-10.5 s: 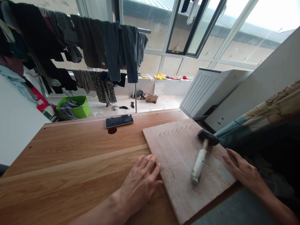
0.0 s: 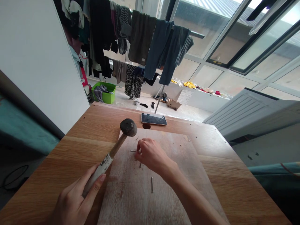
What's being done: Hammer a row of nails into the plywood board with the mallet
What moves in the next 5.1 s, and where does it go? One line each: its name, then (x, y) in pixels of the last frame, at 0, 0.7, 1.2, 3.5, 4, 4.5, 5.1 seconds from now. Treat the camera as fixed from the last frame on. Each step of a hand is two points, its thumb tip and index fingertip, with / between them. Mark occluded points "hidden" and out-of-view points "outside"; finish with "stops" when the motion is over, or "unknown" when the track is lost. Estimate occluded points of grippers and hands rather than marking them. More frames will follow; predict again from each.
plywood board: (156, 176) (156, 176) (156, 176) (156, 176) (156, 176) (162, 158) (164, 145)
rubber mallet with white handle: (110, 157) (112, 158) (116, 157) hidden hidden (125, 144) (135, 116)
smartphone: (154, 119) (154, 119) (154, 119) (213, 135) (223, 140) stops
steel nail: (137, 151) (146, 136) (143, 139) (151, 119) stops
right hand: (140, 153)/(139, 155) (147, 137)/(144, 133) (145, 140)/(142, 135) (213, 138)/(214, 129) (203, 161)/(200, 143) (196, 209)/(188, 174) (169, 127)/(168, 130)

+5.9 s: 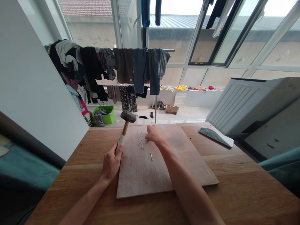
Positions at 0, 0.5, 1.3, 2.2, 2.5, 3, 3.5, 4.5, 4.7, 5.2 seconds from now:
rubber mallet with white handle: (123, 135) (123, 136) (131, 129) (133, 132) (130, 126) (126, 129) (135, 133) (135, 134) (133, 132) (133, 132)
steel nail: (146, 139) (146, 130) stops
steel nail: hidden hidden hidden hidden hidden (146, 140) (152, 131) stops
left hand: (123, 146)/(122, 151) (123, 146)/(122, 152) (129, 137)/(126, 138) (127, 142)/(124, 142) (127, 136)/(127, 134) (128, 139)/(126, 141) (135, 138)/(132, 141) (134, 140)/(130, 139) stops
right hand: (143, 136)/(145, 132) (146, 130)/(144, 129) (147, 132)/(145, 130) (147, 132)/(147, 122) (152, 136)/(150, 133) (150, 144)/(148, 142) (153, 131)/(151, 130) (152, 132)/(154, 131) (146, 135)/(148, 138) (152, 143)/(151, 141)

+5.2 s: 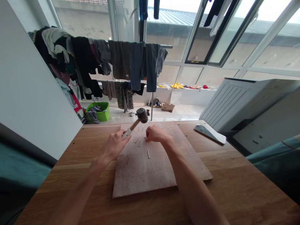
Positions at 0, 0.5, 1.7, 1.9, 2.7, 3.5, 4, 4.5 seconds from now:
rubber mallet with white handle: (130, 129) (134, 131) (137, 128) (137, 128) (143, 131) (140, 124) (137, 126) (144, 130)
steel nail: (146, 138) (154, 127) stops
steel nail: (148, 154) (148, 154) (148, 154) (151, 148) (158, 127) stops
steel nail: hidden hidden hidden hidden hidden hidden (143, 140) (165, 127)
left hand: (130, 135)/(126, 135) (133, 137)/(129, 137) (137, 135)/(133, 134) (135, 135)/(132, 135) (140, 137)/(138, 137) (140, 130)/(137, 131) (138, 131)/(135, 134) (144, 135)/(140, 138)
right hand: (149, 141)/(148, 139) (154, 125)/(152, 123) (155, 140)/(151, 139) (148, 158)/(144, 161) (160, 128)/(158, 127) (156, 132)/(152, 131) (150, 142)/(145, 143) (165, 128)/(165, 122)

